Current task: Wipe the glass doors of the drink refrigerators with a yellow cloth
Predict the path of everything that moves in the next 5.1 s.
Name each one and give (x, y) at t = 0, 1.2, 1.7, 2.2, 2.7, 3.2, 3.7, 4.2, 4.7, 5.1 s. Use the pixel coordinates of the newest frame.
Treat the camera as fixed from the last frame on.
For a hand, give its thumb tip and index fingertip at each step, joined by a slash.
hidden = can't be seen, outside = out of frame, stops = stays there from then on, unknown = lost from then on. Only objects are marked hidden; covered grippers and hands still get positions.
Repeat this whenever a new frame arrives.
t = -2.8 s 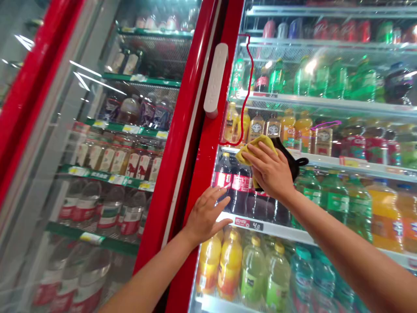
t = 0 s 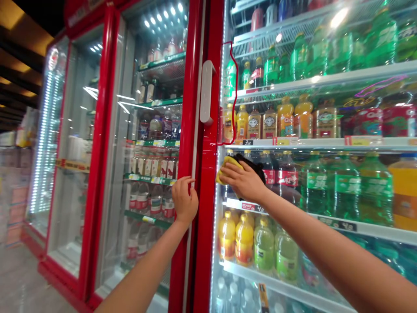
yellow and black cleaning cloth: (236, 170) (262, 166) (267, 189) (284, 202) (311, 215) (355, 204) (327, 171) (390, 185) outside outside
left hand: (191, 189)/(195, 182) (204, 200)/(210, 187) (204, 201)/(208, 182) (221, 195)/(218, 181) (260, 203)/(261, 185) (285, 214)/(281, 189) (286, 211)/(283, 187) (328, 214)/(325, 180) (369, 219)/(374, 181) (397, 230)/(408, 193)
right hand: (229, 184)/(219, 179) (254, 175)/(242, 166) (263, 204)/(248, 195) (281, 221)/(267, 206) (304, 225)/(289, 211) (347, 221)/(319, 206) (321, 185)/(300, 171) (378, 206)/(354, 185) outside/(414, 189) outside

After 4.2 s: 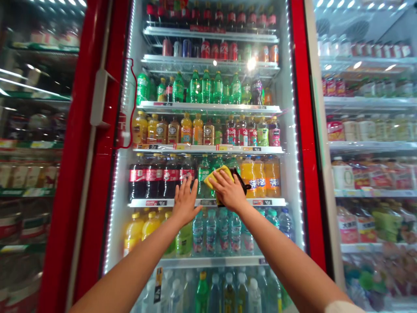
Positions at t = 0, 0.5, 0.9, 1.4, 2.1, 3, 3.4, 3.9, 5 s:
yellow and black cleaning cloth: (223, 180) (248, 184) (256, 181) (277, 184) (290, 192) (314, 203) (313, 217) (310, 208) (298, 209)
left hand: (199, 204)/(197, 181) (220, 203)/(220, 178) (230, 206)/(233, 184) (245, 212)/(250, 189) (261, 216)/(267, 195) (272, 229)/(282, 210) (270, 232)/(282, 212) (277, 238)/(282, 212) (243, 228)/(249, 206)
right hand: (217, 193)/(209, 182) (241, 195)/(235, 181) (252, 190)/(244, 176) (270, 192)/(264, 177) (288, 198)/(279, 183) (308, 208)/(302, 190) (310, 228)/(303, 206) (304, 213)/(303, 197) (293, 217)/(288, 200)

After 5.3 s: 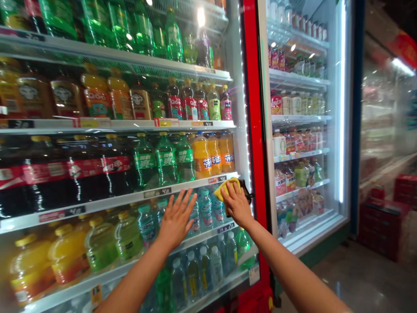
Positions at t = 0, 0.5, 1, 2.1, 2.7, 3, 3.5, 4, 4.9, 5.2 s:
yellow and black cleaning cloth: (231, 191) (217, 188) (203, 196) (173, 210) (155, 227) (145, 203) (140, 193) (117, 201) (47, 251) (72, 234)
left hand: (195, 219)/(197, 196) (182, 226)/(185, 200) (163, 236)/(167, 207) (130, 261)/(138, 228) (82, 281)/(92, 243) (66, 290)/(80, 251) (62, 268)/(59, 233) (30, 289)/(38, 246) (4, 301)/(8, 262) (98, 240)/(83, 217)
right hand: (230, 200)/(221, 188) (212, 198)/(204, 185) (200, 206)/(189, 194) (171, 223)/(155, 210) (149, 241)/(130, 233) (137, 217)/(125, 197) (128, 207)/(119, 190) (103, 215)/(88, 202) (54, 245)/(80, 211) (91, 227)/(101, 205)

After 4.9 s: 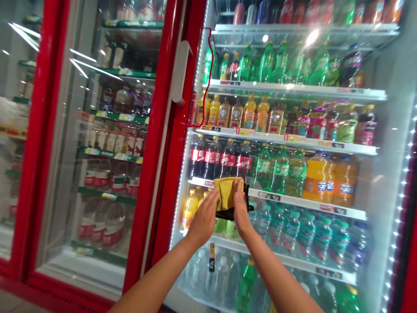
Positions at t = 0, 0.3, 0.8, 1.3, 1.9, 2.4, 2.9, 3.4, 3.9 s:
yellow and black cleaning cloth: (229, 195) (231, 191) (221, 183) (203, 192) (202, 198) (195, 192) (175, 193) (174, 198) (169, 228)
left hand: (212, 210)/(220, 192) (241, 202)/(239, 183) (232, 196)/(235, 180) (215, 199)/(216, 184) (215, 213)/(218, 195) (203, 207)/(211, 193) (187, 200)/(188, 184) (187, 206)/(185, 189) (180, 227)/(176, 212)
right hand: (234, 193)/(239, 178) (257, 192)/(252, 180) (260, 209)/(252, 197) (255, 219)/(244, 204) (235, 213)/(227, 200) (235, 214)/(226, 202) (232, 217)/(226, 202) stops

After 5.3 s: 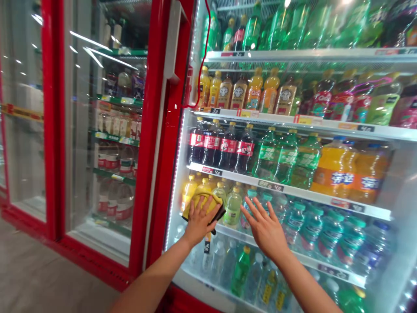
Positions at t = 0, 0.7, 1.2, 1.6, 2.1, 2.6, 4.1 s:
yellow and black cleaning cloth: (204, 204) (217, 195) (240, 198) (250, 216) (272, 224) (301, 234) (367, 247)
left hand: (217, 218)/(224, 206) (231, 201)/(226, 184) (254, 207)/(255, 189) (265, 234)/(272, 218) (287, 248)/(299, 231) (315, 260)/(337, 249) (377, 269)/(392, 244)
right hand: (250, 220)/(240, 206) (283, 229)/(270, 213) (302, 243)/(289, 221) (321, 253)/(308, 227) (339, 268)/(322, 238) (366, 281)/(347, 246) outside

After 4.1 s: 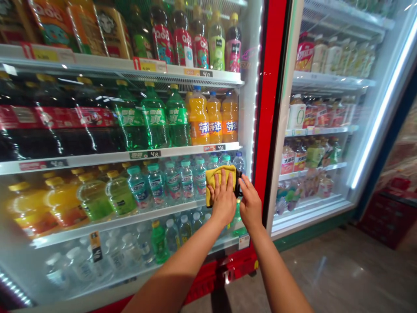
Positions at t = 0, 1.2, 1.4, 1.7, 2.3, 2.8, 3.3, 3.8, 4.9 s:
yellow and black cleaning cloth: (222, 183) (229, 181) (238, 171) (236, 178) (246, 173) (251, 166) (244, 179) (238, 178) (199, 206)
left hand: (229, 194)/(231, 174) (238, 194)/(250, 181) (248, 185)/(260, 170) (246, 190)/(258, 178) (251, 188)/(265, 177) (260, 181)/(271, 169) (250, 193)/(262, 180) (246, 193)/(256, 179) (211, 218)/(217, 203)
right hand: (246, 199)/(239, 175) (262, 196)/(260, 177) (265, 195)/(265, 176) (269, 197)/(266, 177) (274, 199)/(267, 178) (274, 199)/(267, 178) (271, 202)/(267, 181) (267, 203)/(265, 180) (248, 216)/(235, 194)

